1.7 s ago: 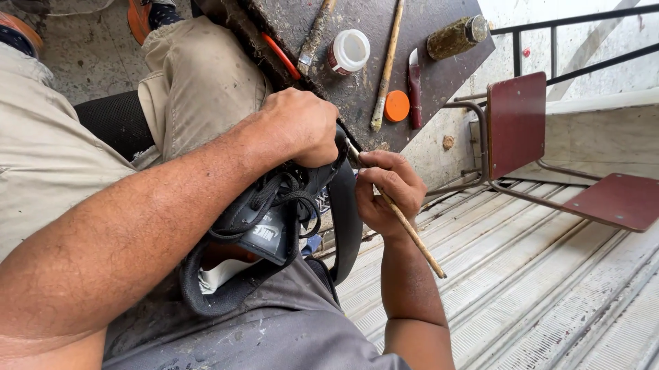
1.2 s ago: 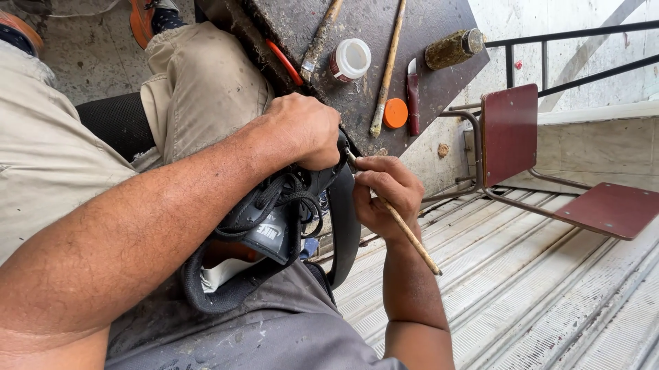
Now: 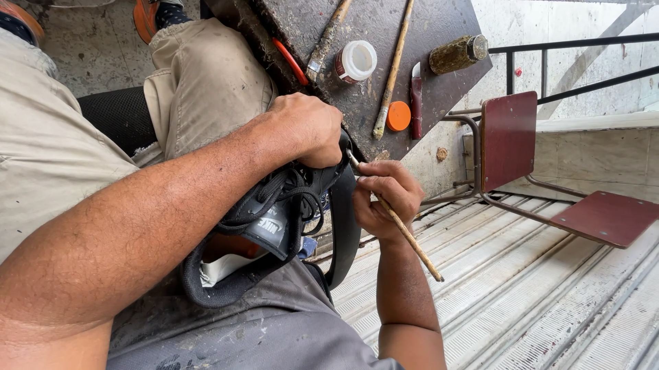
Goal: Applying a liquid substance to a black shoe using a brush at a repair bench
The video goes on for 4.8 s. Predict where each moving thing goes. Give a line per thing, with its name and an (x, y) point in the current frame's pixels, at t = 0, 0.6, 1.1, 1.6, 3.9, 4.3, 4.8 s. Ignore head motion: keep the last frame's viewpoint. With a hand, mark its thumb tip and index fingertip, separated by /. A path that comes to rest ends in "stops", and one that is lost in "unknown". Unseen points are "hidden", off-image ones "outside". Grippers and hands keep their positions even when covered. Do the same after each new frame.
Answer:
black Nike sneaker: (268, 209) (267, 209) (267, 208) (271, 208) (213, 180) (163, 244) (166, 238)
long wooden brush with white tip: (394, 216) (415, 197) (414, 198) (407, 201) (243, 76) (297, 75) (294, 95)
left hand: (331, 138)/(323, 133) (327, 146)/(323, 139) (331, 152)/(324, 137) (333, 152)/(328, 134) (275, 127)/(284, 74) (227, 151)/(226, 92) (227, 139)/(219, 82)
right hand: (362, 176)/(359, 186) (370, 174)/(375, 179) (366, 174)/(371, 181) (368, 167)/(371, 177) (226, 118)/(216, 119) (256, 106)/(272, 136) (259, 97)/(262, 128)

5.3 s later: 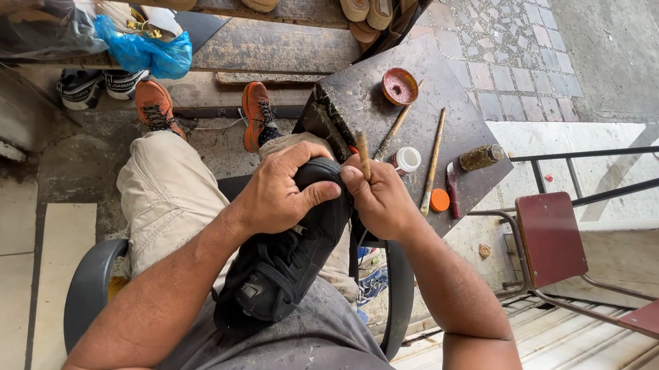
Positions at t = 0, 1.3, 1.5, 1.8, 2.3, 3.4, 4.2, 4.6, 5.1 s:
black Nike sneaker: (286, 245) (290, 253) (283, 244) (288, 237) (280, 228) (299, 223) (340, 243) (343, 254) (343, 253)
long wooden brush with white tip: (366, 169) (364, 241) (396, 266) (398, 202) (443, 196) (464, 165) (486, 244) (450, 269) (431, 275)
left hand: (340, 184)/(334, 158) (356, 220)/(347, 167) (341, 206)/(330, 156) (340, 211)/(321, 141) (312, 180)/(298, 134) (328, 177)/(308, 137) (379, 214)/(384, 177) (384, 225)/(389, 189) (378, 217)/(390, 190)
right hand: (347, 171)/(344, 190) (353, 243)/(340, 179) (368, 264)/(367, 230) (371, 215)/(366, 197) (422, 183)/(403, 189) (439, 160)/(445, 159) (474, 233)/(470, 233) (415, 250)/(417, 252) (408, 246)/(402, 250)

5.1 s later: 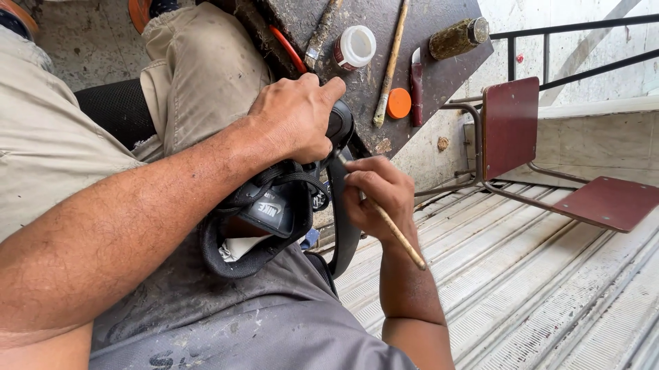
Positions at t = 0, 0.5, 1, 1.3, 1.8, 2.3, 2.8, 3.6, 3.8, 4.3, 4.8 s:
black Nike sneaker: (276, 187) (273, 183) (270, 179) (268, 178) (274, 187) (274, 187) (273, 186) (236, 172) (206, 154) (230, 181) (246, 174)
long wooden brush with white tip: (382, 212) (400, 199) (399, 192) (405, 187) (398, 199) (388, 205) (372, 223) (460, 124) (438, 81) (445, 54) (469, 86)
left hand: (318, 136)/(333, 95) (325, 141)/(333, 92) (326, 144)/(332, 90) (327, 145)/(331, 92) (329, 145)/(335, 97) (327, 145)/(333, 97) (328, 145)/(330, 94) (272, 125)/(274, 49) (239, 99)/(221, 4) (284, 144)/(313, 70) (309, 147)/(339, 84)
right hand: (355, 176)/(346, 184) (364, 169)/(361, 177) (360, 167)/(362, 174) (367, 158)/(368, 167) (361, 169)/(358, 176) (355, 171)/(352, 179) (341, 190)/(339, 195) (410, 99)/(415, 95) (400, 68)/(396, 63) (398, 49)/(408, 42) (457, 61)/(460, 72)

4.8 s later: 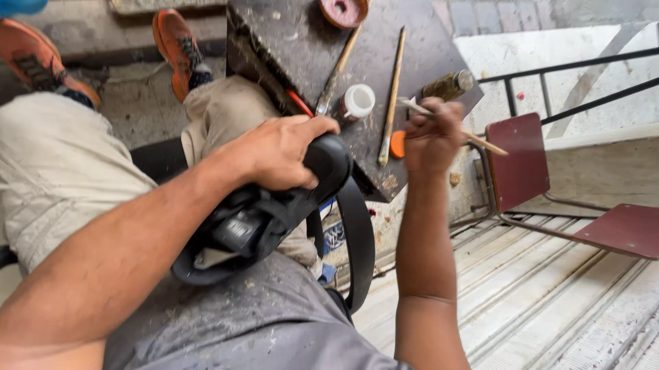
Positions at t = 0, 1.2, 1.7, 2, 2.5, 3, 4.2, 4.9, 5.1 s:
black Nike sneaker: (263, 211) (301, 209) (299, 210) (300, 210) (298, 210) (298, 212) (278, 195) (219, 240) (219, 243)
long wooden brush with white tip: (453, 127) (414, 233) (389, 242) (386, 243) (388, 235) (385, 238) (467, 231) (350, 134) (355, 137)
left hand: (314, 185)/(338, 133) (319, 191)/(331, 146) (316, 191)/(330, 147) (316, 195)/(329, 147) (316, 186)/(329, 145) (319, 181)/(331, 145) (311, 192)/(309, 115) (249, 177)/(232, 114) (251, 166)/(231, 117)
right hand: (440, 107)/(444, 116) (361, 217)/(366, 220) (346, 218)/(343, 225) (346, 219)/(343, 227) (337, 218)/(337, 223) (342, 219)/(340, 223) (417, 208)/(414, 209) (311, 159)/(294, 131) (303, 159)/(284, 132)

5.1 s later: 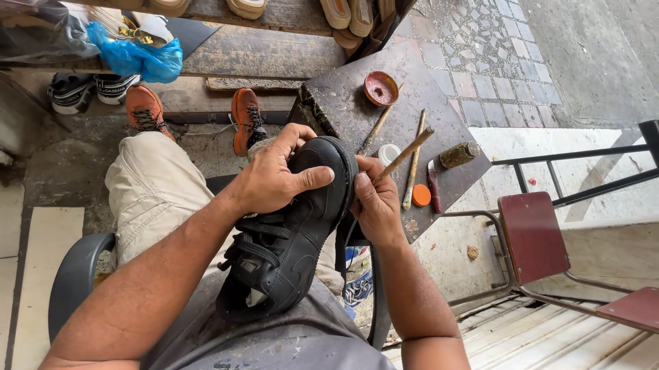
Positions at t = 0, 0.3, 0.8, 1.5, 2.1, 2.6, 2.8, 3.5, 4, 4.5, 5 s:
black Nike sneaker: (291, 228) (291, 228) (295, 232) (297, 250) (303, 253) (289, 240) (281, 234) (276, 229) (278, 233) stops
long wooden brush with white tip: (395, 163) (392, 171) (387, 156) (375, 164) (376, 159) (372, 161) (361, 173) (358, 165) (358, 162) (407, 172) (414, 235)
left hand: (330, 169)/(317, 141) (332, 171)/(314, 140) (342, 188)/(339, 141) (357, 201)/(353, 157) (363, 209)/(359, 165) (337, 187)/(323, 152) (321, 178)/(311, 145) (318, 175)/(305, 126) (324, 184)/(310, 135) (312, 180)/(293, 133) (315, 177)/(299, 137)
right hand: (358, 175)/(345, 158) (359, 177)/(345, 159) (363, 169)/(350, 170) (360, 172)/(351, 174) (361, 168)/(358, 181) (346, 181)/(328, 164) (334, 186)/(320, 157) (326, 180)/(319, 154) (333, 175)/(325, 170) (378, 170)/(355, 163) (358, 209)/(365, 210)

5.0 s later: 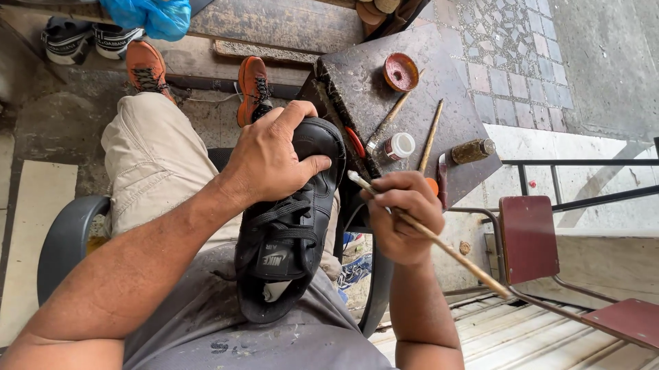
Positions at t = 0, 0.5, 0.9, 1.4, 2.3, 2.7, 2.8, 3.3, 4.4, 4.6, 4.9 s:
long wooden brush with white tip: (427, 233) (435, 234) (386, 234) (412, 235) (422, 226) (407, 232) (403, 231) (417, 200) (401, 222) (392, 226) (468, 210)
left hand: (327, 161)/(315, 116) (331, 165)/(321, 119) (334, 164)/(324, 117) (335, 164)/(325, 117) (333, 165)/(324, 118) (334, 166)/(323, 119) (333, 166)/(321, 119) (338, 169)/(328, 119) (332, 166)/(321, 118) stops
right hand: (371, 199)/(378, 202) (395, 181)/(386, 194) (361, 189)/(346, 198) (376, 188)/(362, 201) (366, 201)/(363, 211) (366, 191)/(360, 203) (365, 190)/(358, 200) (367, 169)/(360, 179) (355, 173)/(361, 180) (352, 181)/(357, 188) (392, 182)/(398, 188)

